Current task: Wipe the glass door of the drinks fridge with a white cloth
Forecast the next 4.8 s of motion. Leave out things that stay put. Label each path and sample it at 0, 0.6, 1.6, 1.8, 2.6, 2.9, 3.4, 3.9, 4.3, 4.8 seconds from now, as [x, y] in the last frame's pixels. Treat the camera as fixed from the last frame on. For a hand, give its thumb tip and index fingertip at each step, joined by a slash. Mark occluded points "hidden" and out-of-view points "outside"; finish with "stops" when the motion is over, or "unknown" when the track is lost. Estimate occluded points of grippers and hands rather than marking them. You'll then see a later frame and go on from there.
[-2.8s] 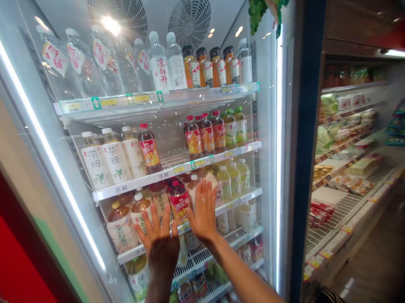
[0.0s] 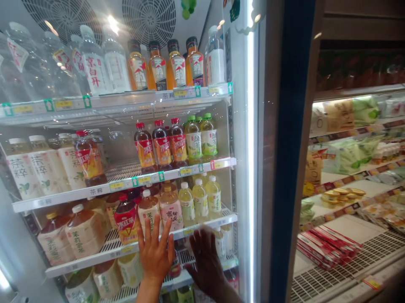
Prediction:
white cloth: [204, 232] [220, 193] [212, 239] [209, 194] [195, 215] [195, 245] [194, 213] [199, 194] [213, 194] [185, 173]
right hand: [185, 258]/[191, 232] [196, 227]/[210, 207] [195, 251]/[208, 229] [187, 231]/[202, 207] [177, 252]/[187, 225] [177, 271]/[184, 242] [175, 255]/[186, 222] [178, 238]/[189, 210] [196, 234]/[202, 209] [183, 223]/[177, 184]

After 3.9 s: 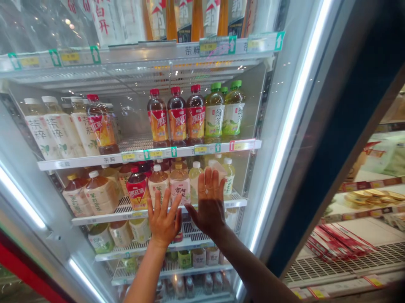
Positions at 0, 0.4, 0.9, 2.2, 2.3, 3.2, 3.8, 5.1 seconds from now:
white cloth: [213, 173] [228, 175] [202, 148] [60, 164] [52, 154] [88, 132] [115, 116] [165, 178]
left hand: [178, 207]/[180, 196] [178, 207]/[180, 196] [178, 211]/[179, 199] [48, 166]/[13, 142] [40, 166]/[1, 142] [104, 180]/[75, 152] [159, 140]/[160, 108] [199, 168]/[200, 143]
right hand: [186, 212]/[201, 187] [204, 211]/[214, 188] [193, 199]/[191, 159] [83, 200]/[47, 167] [75, 192]/[38, 161] [109, 200]/[100, 178] [192, 150]/[193, 109] [206, 161]/[223, 134]

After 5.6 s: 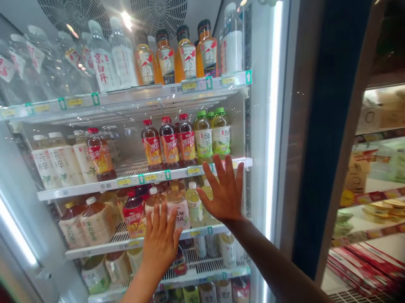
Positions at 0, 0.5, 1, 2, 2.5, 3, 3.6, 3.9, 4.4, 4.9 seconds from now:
white cloth: hidden hidden hidden hidden hidden hidden [108, 125] [118, 134] hidden hidden
left hand: [178, 214]/[173, 194] [145, 219]/[131, 205] [95, 215]/[68, 202] [117, 214]/[102, 195] [157, 189]/[146, 166] [186, 188]/[189, 164] [156, 158]/[156, 126] [146, 147]/[154, 117] [133, 111]/[127, 69] [122, 119]/[107, 78]
right hand: [197, 185]/[206, 163] [198, 187]/[204, 166] [186, 196]/[187, 178] [161, 214]/[159, 199] [199, 183]/[202, 163] [201, 181]/[206, 161] [205, 156]/[216, 126] [159, 103]/[144, 54] [156, 101]/[139, 54] [156, 102]/[139, 58]

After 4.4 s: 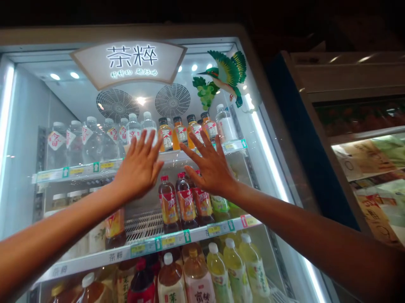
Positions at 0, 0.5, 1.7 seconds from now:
left hand: [166, 176]/[169, 150] [156, 183]/[154, 155] [91, 203]/[79, 175]
right hand: [184, 167]/[179, 142] [185, 168]/[178, 144] [119, 193]/[102, 168]

